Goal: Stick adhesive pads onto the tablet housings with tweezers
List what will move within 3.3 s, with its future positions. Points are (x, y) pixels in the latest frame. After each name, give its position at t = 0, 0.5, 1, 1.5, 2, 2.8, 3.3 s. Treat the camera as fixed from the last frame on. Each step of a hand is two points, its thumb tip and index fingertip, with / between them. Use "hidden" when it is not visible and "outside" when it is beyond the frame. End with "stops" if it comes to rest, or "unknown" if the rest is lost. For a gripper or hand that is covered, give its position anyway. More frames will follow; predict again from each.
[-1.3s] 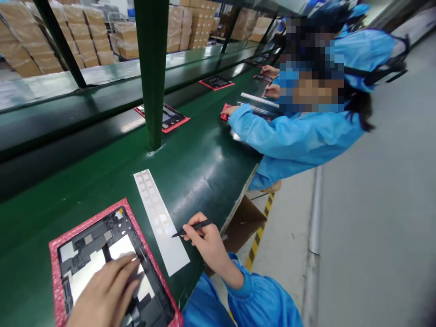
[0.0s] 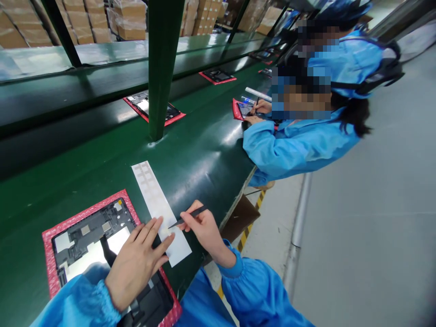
black tweezers: (189, 216) (178, 253) (174, 244) (174, 244) (174, 243) (181, 238) (153, 254)
small beige adhesive pad: (166, 232) (152, 276) (150, 264) (150, 264) (151, 264) (153, 265) hidden
left hand: (166, 251)/(176, 233) (132, 283)/(138, 267) (134, 278)/(142, 261) (133, 277)/(142, 261) (133, 280)/(145, 261) (129, 279)/(153, 260) (136, 282)/(140, 259)
right hand: (180, 209)/(186, 215) (165, 250)/(174, 256) (161, 241)/(169, 249) (162, 241)/(168, 249) (162, 242)/(168, 248) (170, 233)/(168, 237) (151, 268)/(134, 255)

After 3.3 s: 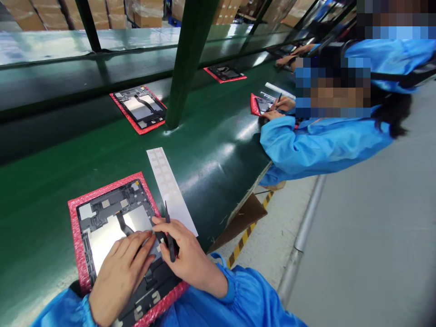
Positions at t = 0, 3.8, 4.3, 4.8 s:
black tweezers: (169, 232) (208, 213) (216, 211) (208, 207)
tablet housing on red bubble wrap: (140, 107) (105, 121) (125, 220) (132, 241)
left hand: (151, 255)/(155, 236) (88, 119)/(83, 121) (89, 237)/(96, 227) (116, 252)/(122, 226)
right hand: (166, 244)/(152, 230) (200, 208)/(194, 203) (210, 204)/(199, 202) (204, 202)/(198, 206)

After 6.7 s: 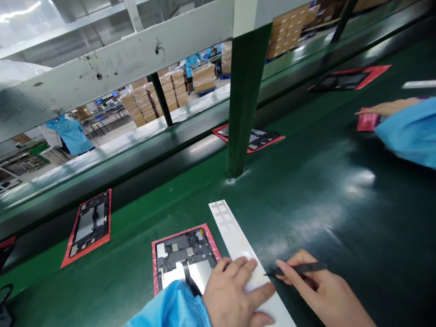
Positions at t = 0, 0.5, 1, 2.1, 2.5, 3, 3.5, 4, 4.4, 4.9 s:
black tweezers: (296, 270) hidden hidden (316, 314) outside outside outside outside outside outside
small beige adhesive pad: (260, 276) (260, 276) (260, 276) (271, 319) outside outside outside stops
left hand: outside/(277, 286) (277, 325)/(276, 285) (276, 324)/(276, 285) (224, 309)/(234, 290) outside outside outside outside outside outside

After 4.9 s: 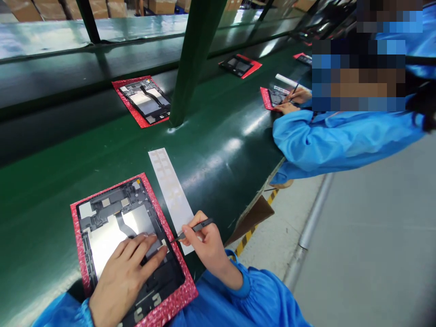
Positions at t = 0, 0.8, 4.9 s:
black tweezers: (193, 230) (174, 229) hidden
tablet housing on red bubble wrap: (144, 100) (144, 100) (93, 121)
left hand: (148, 258)/(167, 245) (156, 259)/(155, 235) (79, 122)/(76, 124)
right hand: (182, 224)/(189, 233) (171, 246)/(157, 222) unknown

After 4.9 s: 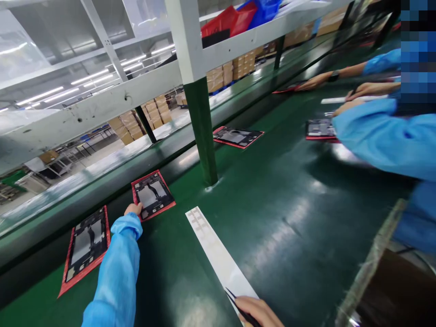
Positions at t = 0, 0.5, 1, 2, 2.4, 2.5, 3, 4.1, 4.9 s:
black tweezers: hidden (269, 319) (272, 313) (243, 263) (242, 264) (242, 262) (255, 279) (245, 314) (246, 315)
tablet housing on red bubble wrap: (153, 194) (161, 243) (164, 257) (176, 306) stops
small beige adhesive pad: hidden hidden hidden (223, 274) (223, 274) (223, 275) (231, 297) outside outside
left hand: (146, 197)/(144, 198) (145, 245)/(146, 241) unknown

